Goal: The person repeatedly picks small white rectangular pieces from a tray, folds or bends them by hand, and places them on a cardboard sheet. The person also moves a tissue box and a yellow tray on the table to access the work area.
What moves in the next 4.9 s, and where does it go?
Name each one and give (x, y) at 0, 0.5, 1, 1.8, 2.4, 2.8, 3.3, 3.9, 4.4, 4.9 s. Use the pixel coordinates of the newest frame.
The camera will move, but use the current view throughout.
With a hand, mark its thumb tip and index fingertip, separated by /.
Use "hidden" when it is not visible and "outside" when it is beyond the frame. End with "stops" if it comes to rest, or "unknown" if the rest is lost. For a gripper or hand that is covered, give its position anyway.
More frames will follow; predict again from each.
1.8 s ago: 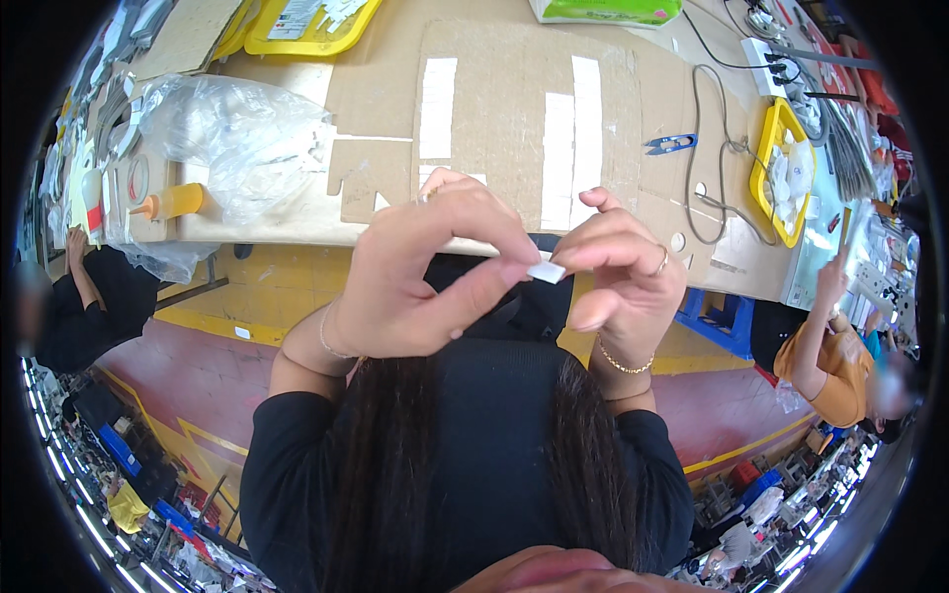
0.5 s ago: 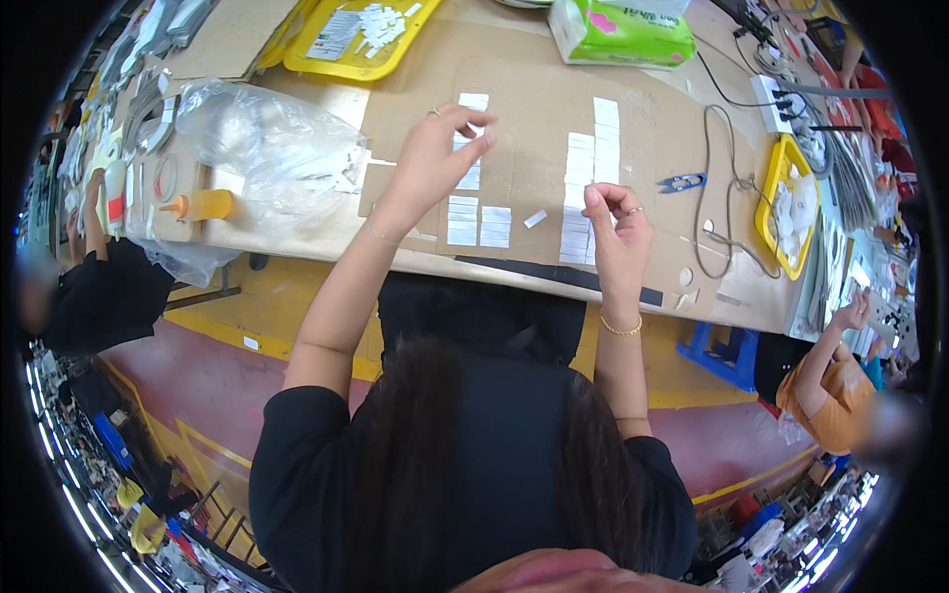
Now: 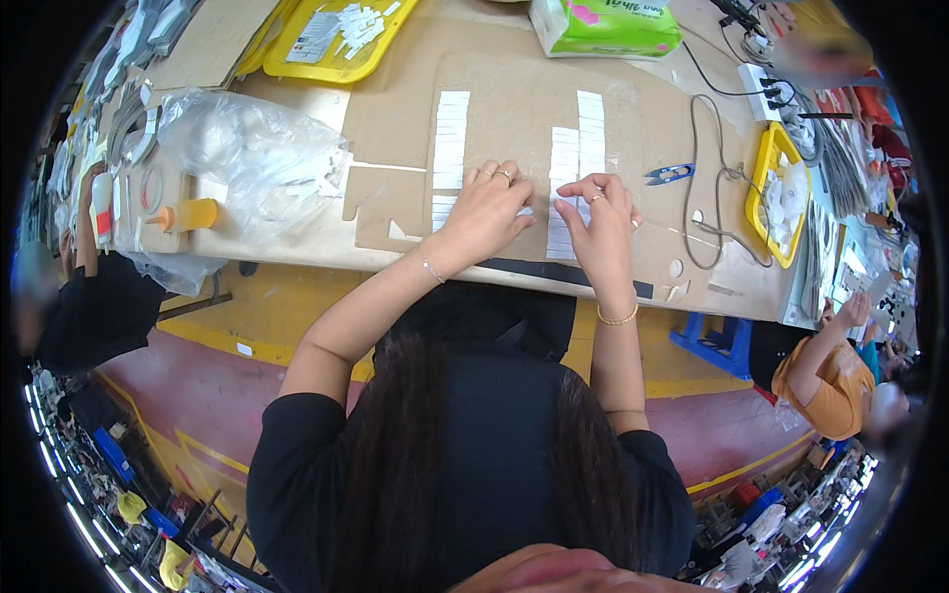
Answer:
small white rectangular piece: (525, 211) (473, 117) hidden hidden hidden hidden hidden hidden hidden hidden
small white rectangular piece: (481, 211) (481, 211) (481, 211) (481, 211) (480, 218) (496, 220) (529, 224) (535, 262) (544, 318) (540, 325)
left hand: (529, 220)/(526, 203) (477, 117)/(476, 112) (389, 54)/(390, 41) (462, 230)/(469, 198) (476, 228)/(479, 208) (487, 225)/(485, 217) (506, 219)/(508, 223) (510, 262)/(509, 251) (512, 316)/(513, 307) (508, 329)/(512, 316)
right hand: (558, 207)/(561, 196) (552, 216)/(558, 209) (528, 234)/(533, 227) (488, 223)/(492, 205) (493, 220)/(502, 212) (502, 219)/(507, 212) (543, 229)/(534, 225) (530, 281)/(534, 258) (520, 329)/(543, 310) (514, 335)/(541, 318)

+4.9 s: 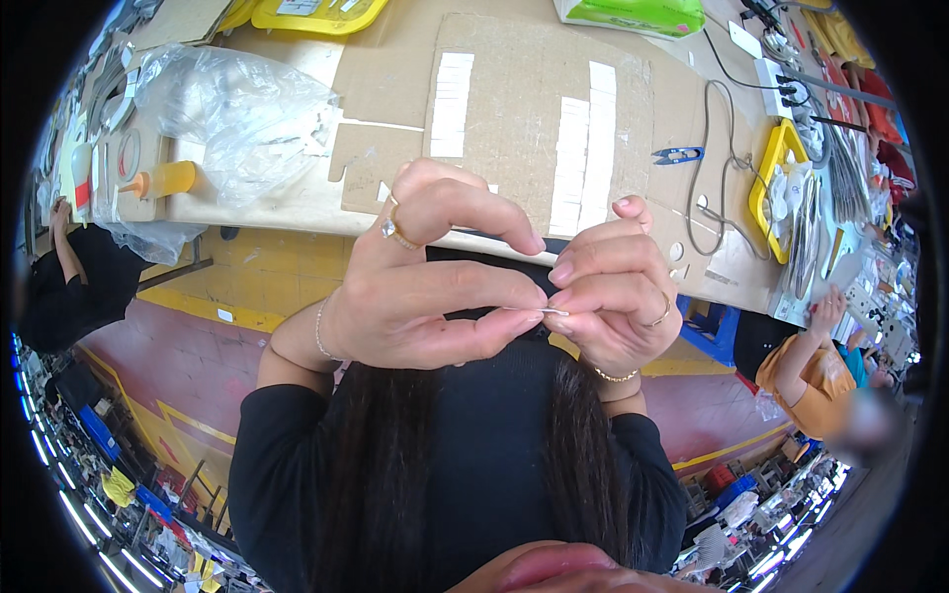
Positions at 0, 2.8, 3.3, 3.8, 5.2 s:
small white rectangular piece: (479, 187) (479, 187) (479, 187) (479, 187) (533, 218)
left hand: (516, 312)/(523, 300) outside unknown

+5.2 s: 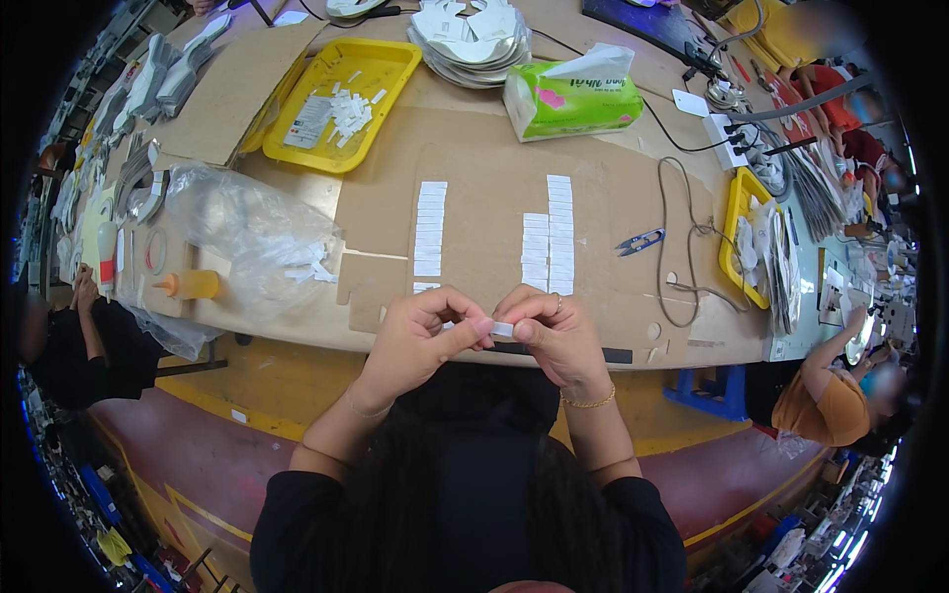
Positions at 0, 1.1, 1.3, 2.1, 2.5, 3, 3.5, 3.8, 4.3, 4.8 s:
small white rectangular piece: (503, 329) (519, 395) (520, 417) (524, 428) (523, 425) (507, 364) (515, 362) (519, 355) (453, 238) hidden
left hand: (484, 322)/(485, 321) (504, 403)/(503, 392) (503, 425)/(502, 409) (506, 444)/(506, 420) (506, 439)/(506, 420) (498, 358)/(486, 357) (499, 360)/(489, 358) (502, 354)/(492, 352) (439, 240)/(435, 239) (330, 124)/(315, 113)
right hand: (511, 331)/(502, 323) (500, 410)/(523, 388) (502, 427)/(519, 409) (507, 436)/(522, 426) (507, 433)/(523, 420) (515, 374)/(514, 367) (513, 363)/(516, 362) (517, 346)/(521, 347) (542, 279)/(536, 264) (627, 134)/(651, 115)

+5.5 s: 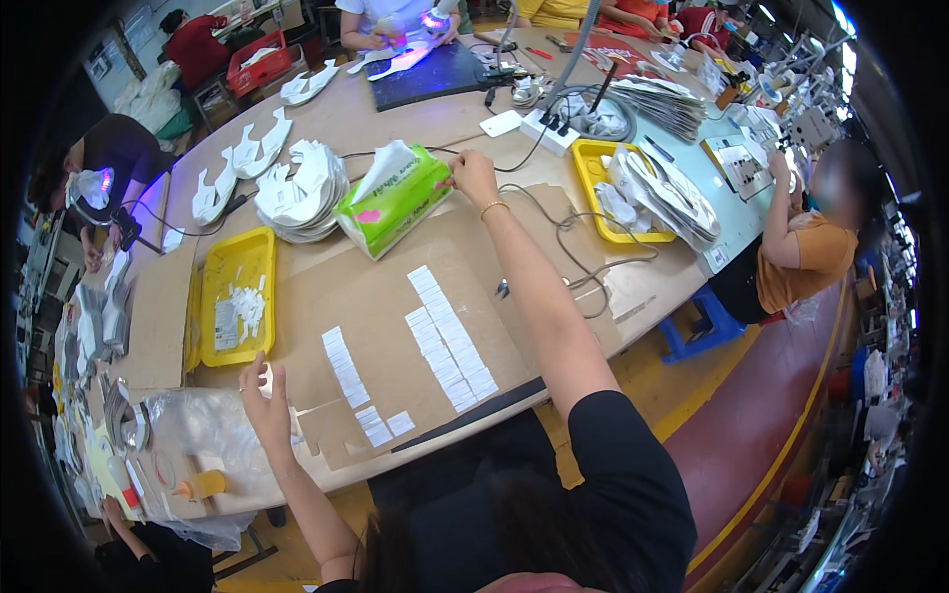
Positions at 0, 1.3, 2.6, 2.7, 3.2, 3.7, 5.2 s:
green tissue pack: (393, 202) (515, 159) (475, 183) stops
small white rectangular piece: (397, 417) (397, 417) (396, 417) (394, 411) (439, 401) (417, 402) (408, 439)
left hand: (279, 368)/(263, 353) (330, 383)/(313, 360) (406, 438)/(388, 399) (408, 436)/(389, 396) (440, 416)/(428, 412) (413, 405)/(418, 408) (410, 445)/(405, 439)
right hand: (453, 162)/(453, 165) (576, 160)/(582, 154) (408, 412)/(404, 402) (410, 409)/(408, 400) (438, 408)/(435, 401) (432, 380)/(429, 377) (417, 444)/(421, 431)

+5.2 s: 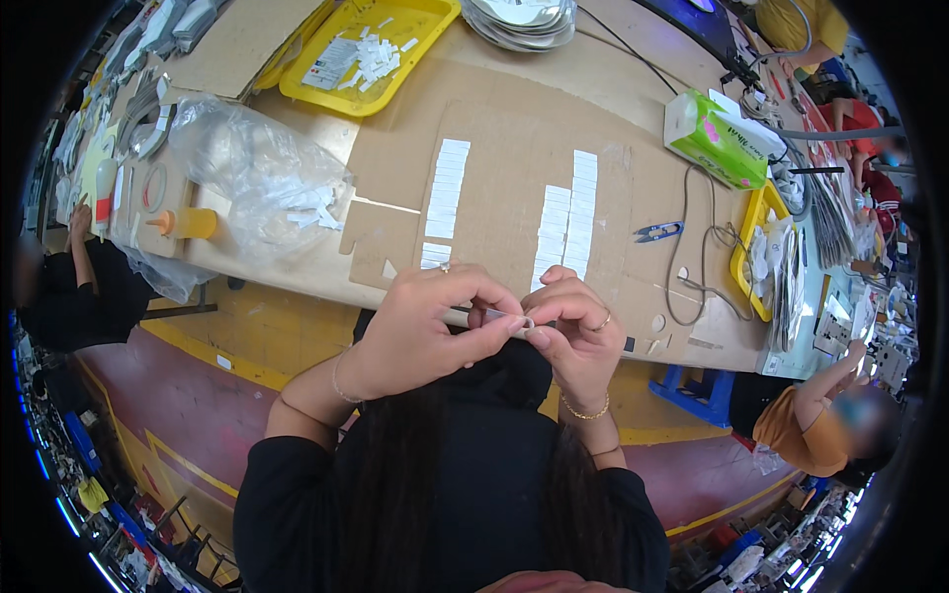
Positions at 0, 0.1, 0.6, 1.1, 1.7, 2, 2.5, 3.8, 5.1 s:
small white rectangular piece: (526, 323) (530, 322) (531, 355) (538, 362) (526, 318) (524, 313) hidden hidden hidden
small white rectangular piece: (465, 278) (465, 278) (465, 278) (465, 278) (465, 278) (465, 278) (465, 278) (476, 283) (510, 324)
left hand: (510, 325)/(510, 314) (511, 331)/(514, 323) (508, 359)/(519, 350) (513, 369)/(521, 359) (512, 327)/(506, 317) (514, 323)/(507, 316) (384, 66)/(376, 54) (468, 295)/(468, 271) (483, 330)/(481, 321)
right hand: (515, 328)/(530, 317) (518, 333)/(534, 324) (517, 360)/(542, 355) (521, 371)/(542, 361) (544, 323)/(537, 319) (529, 311)/(529, 313) (513, 271)/(515, 261) (489, 287)/(494, 280) (502, 333)/(511, 322)

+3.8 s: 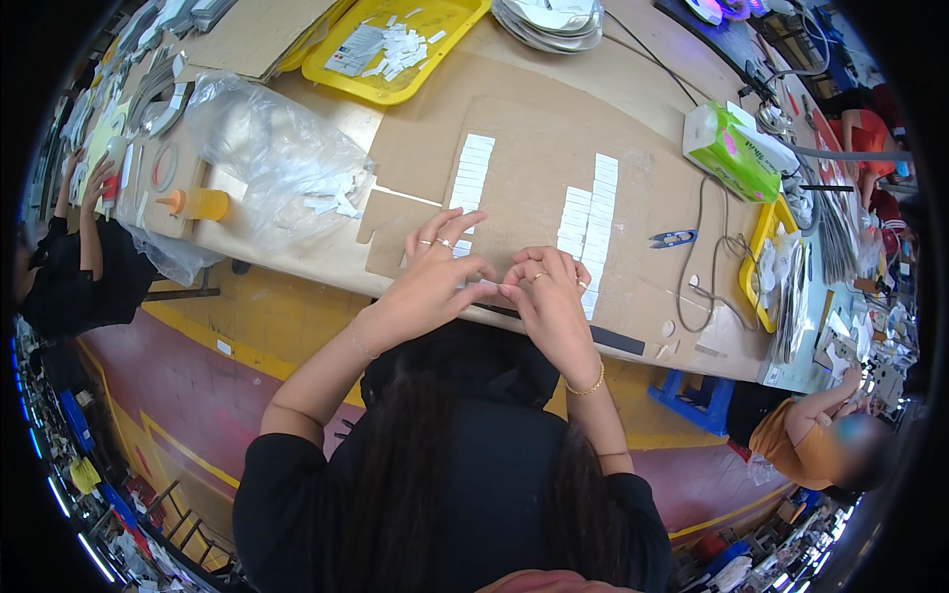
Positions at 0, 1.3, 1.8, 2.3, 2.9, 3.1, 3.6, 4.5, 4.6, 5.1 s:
small white rectangular piece: (494, 285) (536, 328) (553, 376) (555, 380) (521, 242) (424, 73) hidden hidden hidden hidden
left hand: (486, 296)/(486, 273) (508, 333)/(508, 325) (517, 373)/(519, 371) (518, 381)/(521, 375) (493, 237)/(489, 232) (423, 83)/(408, 71) (455, 150)/(440, 97) (489, 289)/(494, 262) (486, 291)/(491, 267) (486, 291)/(488, 270)
right hand: (507, 290)/(512, 283) (527, 337)/(535, 326) (537, 378)/(553, 370) (537, 384)/(558, 374) (542, 307)/(553, 280) (509, 293)/(513, 281) (494, 297)/(501, 283) stops

